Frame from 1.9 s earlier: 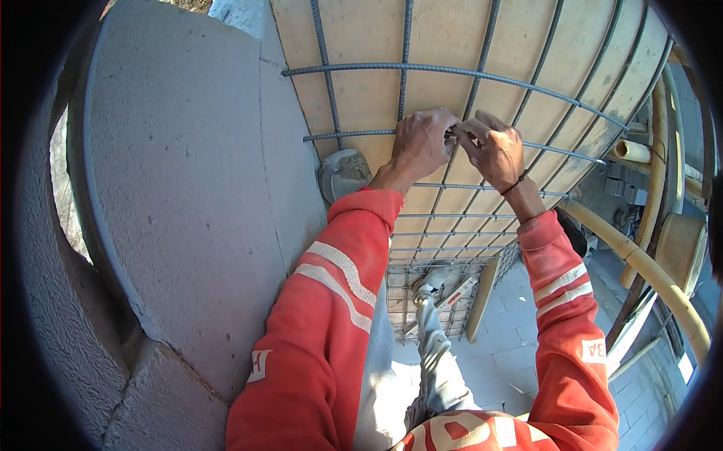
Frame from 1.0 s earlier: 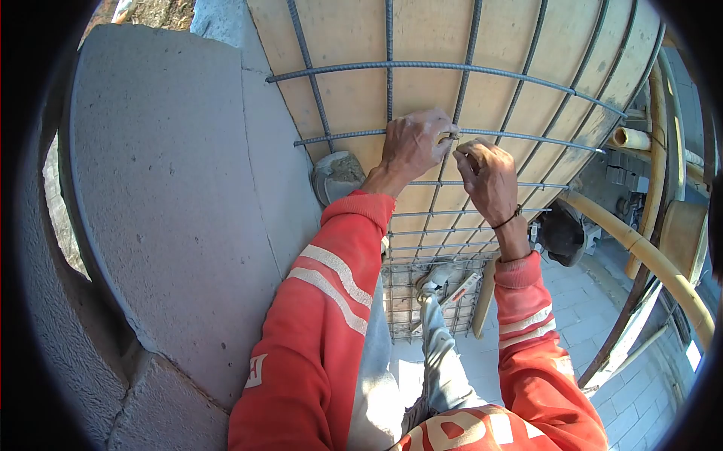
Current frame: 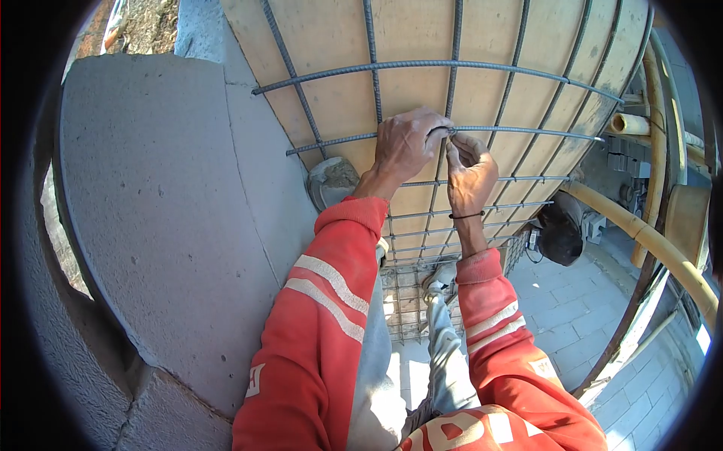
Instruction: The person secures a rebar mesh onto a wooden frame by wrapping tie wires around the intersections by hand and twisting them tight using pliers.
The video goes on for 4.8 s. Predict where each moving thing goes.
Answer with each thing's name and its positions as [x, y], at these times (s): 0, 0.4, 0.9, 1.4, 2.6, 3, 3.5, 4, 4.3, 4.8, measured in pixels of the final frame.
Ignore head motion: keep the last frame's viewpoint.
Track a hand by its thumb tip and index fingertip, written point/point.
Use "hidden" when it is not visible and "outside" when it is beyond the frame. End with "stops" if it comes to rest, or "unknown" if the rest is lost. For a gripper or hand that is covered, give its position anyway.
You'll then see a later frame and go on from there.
long-handled steel pliers: hidden hidden [631, 377] [614, 380] [542, 264] [482, 196] [457, 205] [458, 194] [450, 193] [442, 198]
thin tie wire: [445, 132] [441, 128] [445, 131] [424, 124] [442, 130] stops
left hand: [445, 130]/[448, 123] [444, 127]/[448, 122] [450, 129]/[454, 122] [436, 124]/[437, 117] [445, 128]/[444, 119] [442, 128]/[446, 120] [440, 128]/[446, 120] [440, 128]/[445, 119] [436, 126]/[444, 120] [426, 125]/[443, 116]
right hand: [450, 139]/[456, 134] [452, 127]/[455, 134] [491, 145]/[493, 148] [609, 368]/[609, 373] [533, 289]/[532, 283] [511, 214]/[502, 204] [503, 201]/[490, 197] [491, 211]/[485, 209] [468, 212]/[462, 206] [444, 212]/[448, 208]

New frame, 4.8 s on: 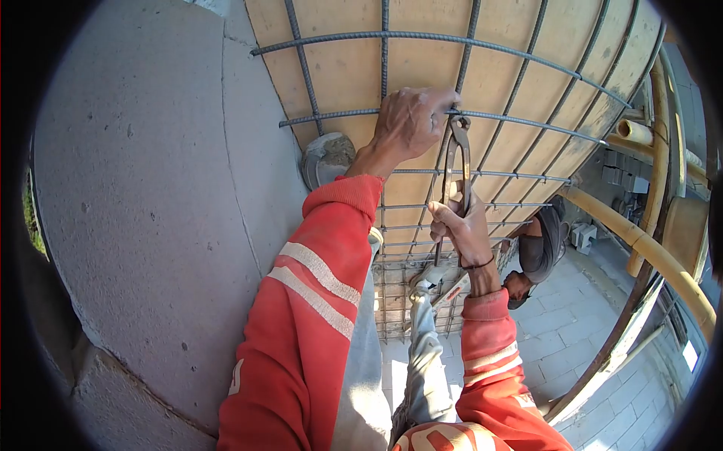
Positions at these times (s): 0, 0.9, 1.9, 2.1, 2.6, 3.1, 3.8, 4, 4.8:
long-handled steel pliers: [455, 171] [478, 180] [474, 174] [471, 174] [481, 172] [482, 175] [466, 192] [485, 180] [502, 151]
left hand: [433, 104]/[452, 97] [449, 120]/[454, 110] [444, 113]/[445, 106] [443, 113]/[445, 106] [443, 115]/[450, 102] [440, 118]/[457, 93] [443, 118]/[453, 108] [446, 117]/[450, 110] [441, 118]/[445, 114]
right hand: [446, 198]/[450, 196] [475, 234]/[463, 204] [507, 227]/[470, 201] [515, 223]/[470, 200] [517, 221]/[482, 198] [486, 209]/[492, 206] [467, 239]/[465, 225] [493, 232]/[485, 207] [522, 194]/[528, 164]

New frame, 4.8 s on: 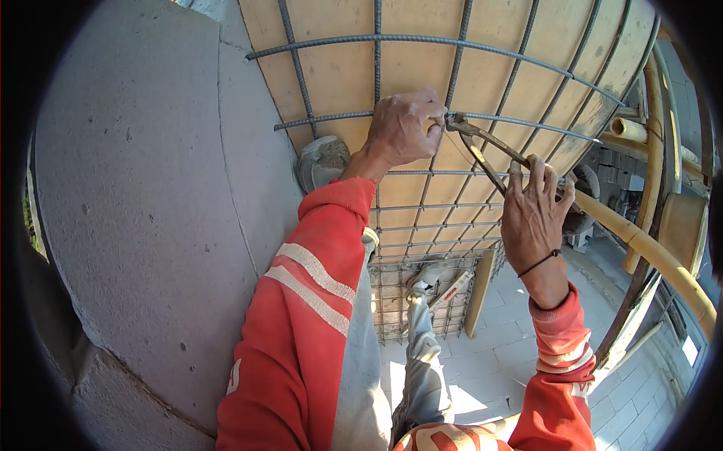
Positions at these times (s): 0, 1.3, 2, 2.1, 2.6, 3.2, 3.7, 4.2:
long-handled steel pliers: [493, 150] [452, 176] [449, 179] [443, 175] [455, 171] [445, 170] [469, 181] [478, 141]
left hand: [435, 119]/[438, 116] outside outside stops
right hand: [515, 193]/[521, 164] [442, 215]/[424, 201] [442, 232]/[428, 212] [431, 225]/[432, 204] [464, 214]/[469, 192] [452, 216]/[440, 194] [460, 220]/[460, 195] [450, 149]/[462, 148]

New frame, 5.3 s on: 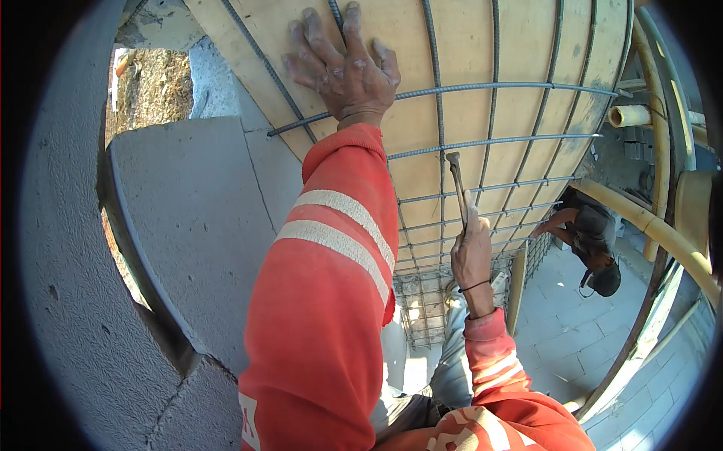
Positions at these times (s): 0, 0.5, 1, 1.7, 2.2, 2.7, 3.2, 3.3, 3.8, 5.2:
long-handled steel pliers: [460, 192] [451, 193] [449, 191] [468, 187] [453, 195] [451, 198] [460, 196] [459, 196] [452, 198] [494, 245]
right hand: [464, 229]/[470, 198] [453, 234]/[471, 195] [456, 229]/[468, 204] [461, 220]/[477, 222] [446, 228]/[457, 224] [454, 222]/[437, 237] [460, 229]/[472, 226] [453, 227]/[463, 231] [443, 238]/[448, 232] [486, 292]/[480, 281]

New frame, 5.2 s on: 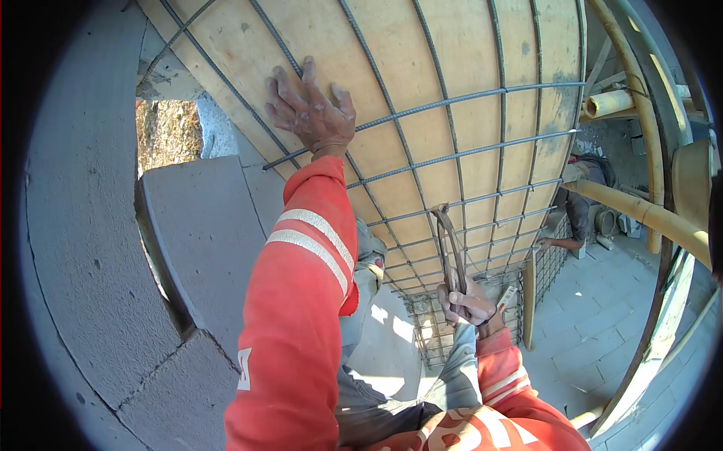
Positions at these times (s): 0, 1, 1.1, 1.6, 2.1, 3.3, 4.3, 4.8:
long-handled steel pliers: [450, 248] [567, 414] [594, 396] [637, 388] [630, 394] stops
thin tie wire: hidden [492, 397] [494, 413] outside outside outside outside outside
left hand: [335, 85]/[309, 57] [506, 390]/[510, 382] [505, 407]/[511, 397] outside/[558, 443] outside outside outside outside
right hand: [454, 294]/[453, 286] [552, 422]/[550, 416] [575, 405]/[575, 400] [627, 387]/[630, 388] outside outside outside outside

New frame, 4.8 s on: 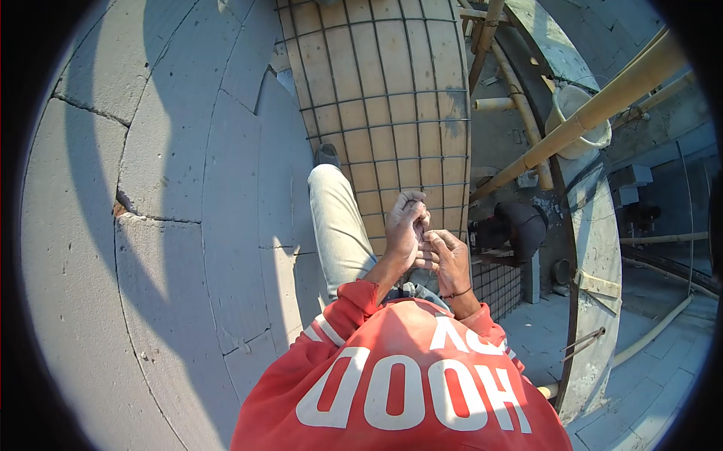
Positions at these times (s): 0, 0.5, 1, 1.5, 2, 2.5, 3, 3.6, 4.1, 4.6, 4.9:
thin tie wire: [421, 228] [426, 224] [423, 222] [430, 221] [440, 210] [432, 219] [431, 214] [394, 148] [379, 121] [391, 126] [390, 125]
left hand: [418, 198]/[420, 195] [425, 207]/[428, 207] [421, 211]/[423, 213] [425, 203]/[429, 206] [430, 193]/[436, 191] [430, 198]/[438, 193] [434, 210]/[436, 206] [401, 151]/[397, 145] [382, 121]/[381, 117] stops
right hand: [432, 232]/[425, 234] [437, 227]/[431, 229] [429, 235]/[432, 219] [442, 225]/[440, 221] [447, 220]/[448, 210] [446, 218]/[438, 220] [448, 218]/[439, 222] [425, 186]/[422, 188] [406, 136]/[405, 135] [399, 128]/[400, 127] [397, 124]/[399, 126]

